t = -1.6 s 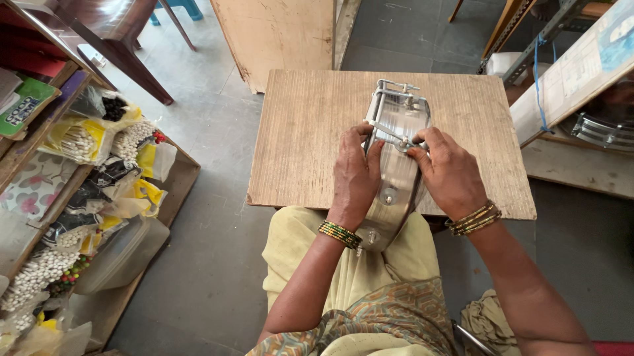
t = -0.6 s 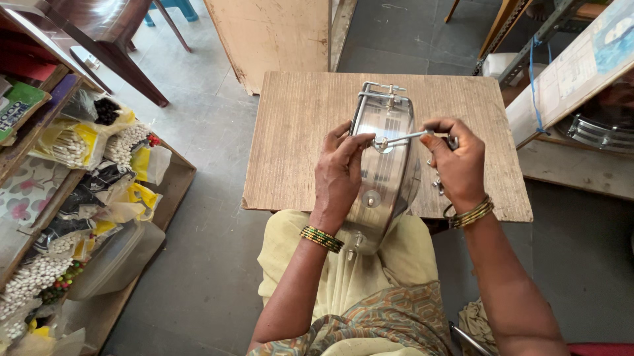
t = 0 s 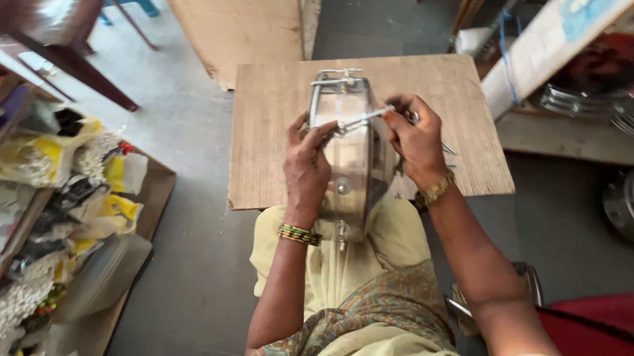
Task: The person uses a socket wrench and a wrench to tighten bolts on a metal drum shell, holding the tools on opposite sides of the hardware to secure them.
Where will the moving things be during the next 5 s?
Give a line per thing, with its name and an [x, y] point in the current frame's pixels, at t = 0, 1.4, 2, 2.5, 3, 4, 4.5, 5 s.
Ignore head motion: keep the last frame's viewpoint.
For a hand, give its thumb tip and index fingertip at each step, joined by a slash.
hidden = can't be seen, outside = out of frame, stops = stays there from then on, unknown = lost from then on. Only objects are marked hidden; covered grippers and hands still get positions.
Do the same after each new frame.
metal snare drum: [347, 158] [368, 166] [361, 176] [357, 171] [354, 165] [362, 164] [362, 154] [365, 161]
steel wrench: [411, 117] hidden hidden hidden hidden [389, 150] [396, 143] [403, 135]
hooked metal tension rod: [365, 118] [354, 110] [359, 112] [352, 146] [352, 159] [368, 176] [357, 166] [363, 164]
left hand: [317, 143]/[332, 121] [338, 128]/[330, 91] [345, 115]/[348, 105] [350, 148]/[340, 145] [348, 160]/[342, 154] [371, 177]/[366, 169] [363, 168]/[355, 160] [362, 165]/[356, 159]
right hand: [387, 112]/[387, 105] [441, 151]/[457, 134] [370, 203]/[351, 205] [357, 190]/[338, 194] [409, 175]/[393, 172] [388, 93]/[390, 100] [369, 175]/[372, 168] [421, 96]/[415, 93]

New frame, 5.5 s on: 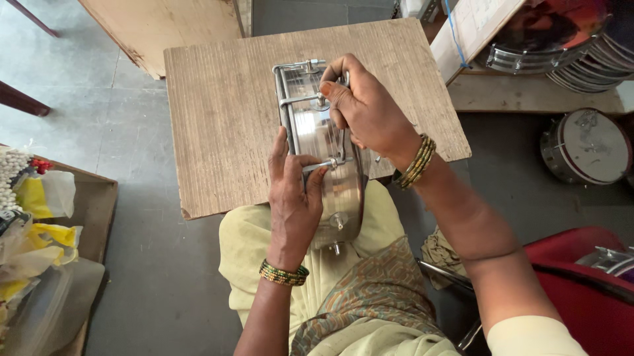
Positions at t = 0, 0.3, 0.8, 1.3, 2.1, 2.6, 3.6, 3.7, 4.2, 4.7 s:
steel wrench: [344, 124] [347, 127] [353, 132] [343, 181] [355, 120] [340, 189] [337, 191] [337, 192] [341, 130] [339, 191]
right hand: [326, 80]/[327, 84] [344, 176]/[342, 173] [348, 91]/[344, 84] [334, 203]/[331, 207] [358, 77]/[351, 77] [331, 230]/[330, 229] [327, 194]/[332, 191] [330, 226]/[333, 227] [334, 87]/[324, 86] [336, 232]/[332, 235]

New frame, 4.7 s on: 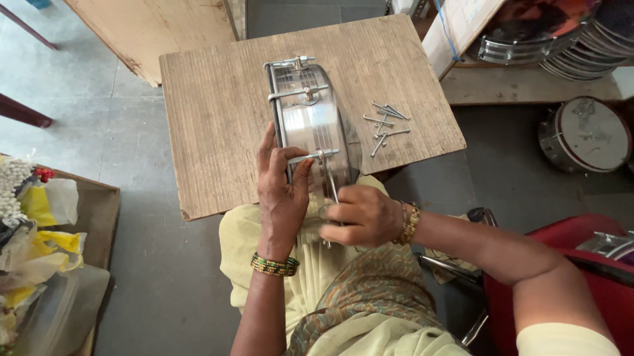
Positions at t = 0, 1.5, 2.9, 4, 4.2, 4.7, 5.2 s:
steel wrench: [332, 183] [340, 123] [329, 123] [339, 130] [330, 176] [406, 170] [338, 167]
left hand: [308, 160]/[301, 153] [312, 166]/[308, 157] [309, 165]/[306, 156] [310, 166]/[307, 155] [305, 161]/[300, 150] [301, 159]/[287, 143] [300, 163]/[280, 153]
right hand: [331, 224]/[327, 227] [332, 84]/[325, 79] [317, 89]/[306, 81] [330, 100]/[324, 81] [323, 204]/[313, 204] [391, 167]/[381, 162] [325, 166]/[321, 149]

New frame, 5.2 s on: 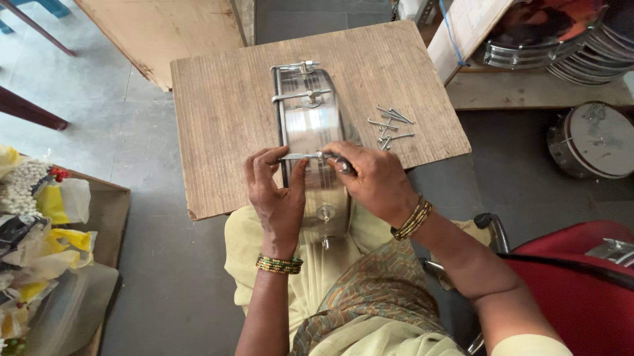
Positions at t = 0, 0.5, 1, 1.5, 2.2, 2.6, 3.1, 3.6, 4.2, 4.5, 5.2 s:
metal snare drum: [315, 150] [311, 156] [311, 158] [310, 153] [308, 157] [306, 157] [307, 154] [308, 155] [306, 159] stops
steel wrench: [342, 164] [331, 183] [339, 199] [337, 213] [341, 147] [339, 151] [345, 149] [343, 149] stops
hooked metal tension rod: [305, 156] [297, 156] [300, 150] [296, 146] [295, 146] [295, 145] [295, 143] [295, 144] stops
left hand: [305, 160]/[286, 150] [301, 158]/[282, 151] [296, 155]/[276, 147] [293, 152]/[272, 146] [294, 150]/[271, 144] [293, 150]/[270, 144] [294, 149]/[268, 143] [288, 147]/[267, 148] [281, 144]/[266, 149] [278, 144]/[264, 147] [272, 147]/[263, 149]
right hand: [328, 162]/[326, 146] [331, 179]/[324, 138] [340, 200]/[322, 151] [330, 208]/[314, 165] [322, 148]/[321, 136] [321, 152]/[319, 139] [321, 149]/[321, 134] [319, 151]/[319, 133] [319, 153]/[320, 132] [318, 148]/[318, 134] [314, 149]/[315, 133]

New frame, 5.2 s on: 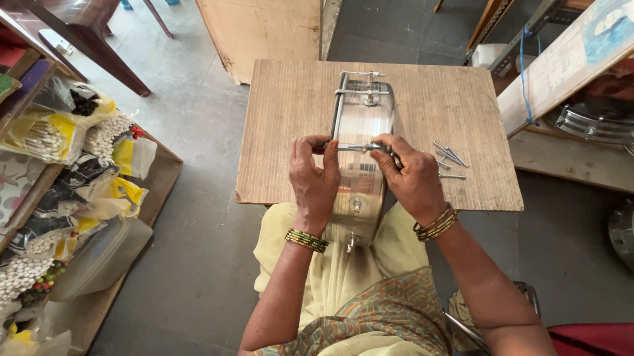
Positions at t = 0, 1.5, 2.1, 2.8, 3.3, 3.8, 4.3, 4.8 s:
metal snare drum: [362, 160] [365, 159] [365, 160] [365, 167] [368, 170] [378, 173] [370, 173] [355, 188]
steel wrench: [394, 158] [424, 186] [421, 187] [422, 164] [422, 148] hidden hidden hidden
hooked metal tension rod: [354, 147] [389, 160] [390, 165] hidden hidden [381, 122] [373, 121] [358, 153]
left hand: [336, 141]/[326, 141] [358, 153]/[354, 146] [364, 161]/[362, 148] [346, 159]/[349, 139] [363, 132]/[364, 106] [377, 120]/[370, 116] [367, 122]/[363, 116] [346, 153]/[341, 149]
right hand: [372, 152]/[376, 138] [404, 174]/[413, 168] [408, 182]/[417, 177] [342, 141]/[337, 116] [422, 131]/[424, 125] [447, 166]/[452, 164] [405, 192]/[404, 181] [366, 231]/[362, 235]

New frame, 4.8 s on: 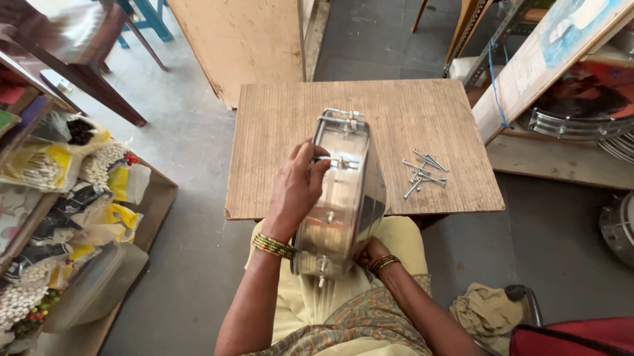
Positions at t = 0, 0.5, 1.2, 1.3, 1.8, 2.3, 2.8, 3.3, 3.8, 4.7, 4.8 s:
metal snare drum: [342, 196] [348, 176] [345, 177] [348, 172] [351, 160] [353, 163] [355, 163] [356, 167] [361, 165] [370, 164] [371, 166]
steel wrench: hidden hidden hidden hidden [462, 122] [376, 139] [369, 138] [375, 191] [381, 143] [408, 145] [399, 149]
hooked metal tension rod: [337, 160] [336, 184] [341, 178] [347, 168] [357, 152] [363, 157] [364, 163] [360, 164] [364, 167] [373, 169] [375, 171]
left hand: [326, 161]/[322, 158] [322, 187]/[322, 178] [330, 168]/[323, 160] [326, 162]/[312, 129] [337, 125]/[325, 101] [340, 129]/[330, 102] [345, 129]/[337, 101] [340, 127]/[336, 102] [347, 131]/[342, 105] [354, 129]/[356, 107] [358, 131]/[360, 107]
right hand: [358, 239]/[354, 243] [357, 177]/[350, 180] [373, 181]/[366, 184] [380, 189]/[374, 192] [475, 115]/[464, 105] [390, 76]/[374, 71] [353, 97]/[367, 102] [373, 214]/[371, 220] [379, 98]/[379, 98] [414, 121]/[417, 109] [398, 112]/[399, 101]

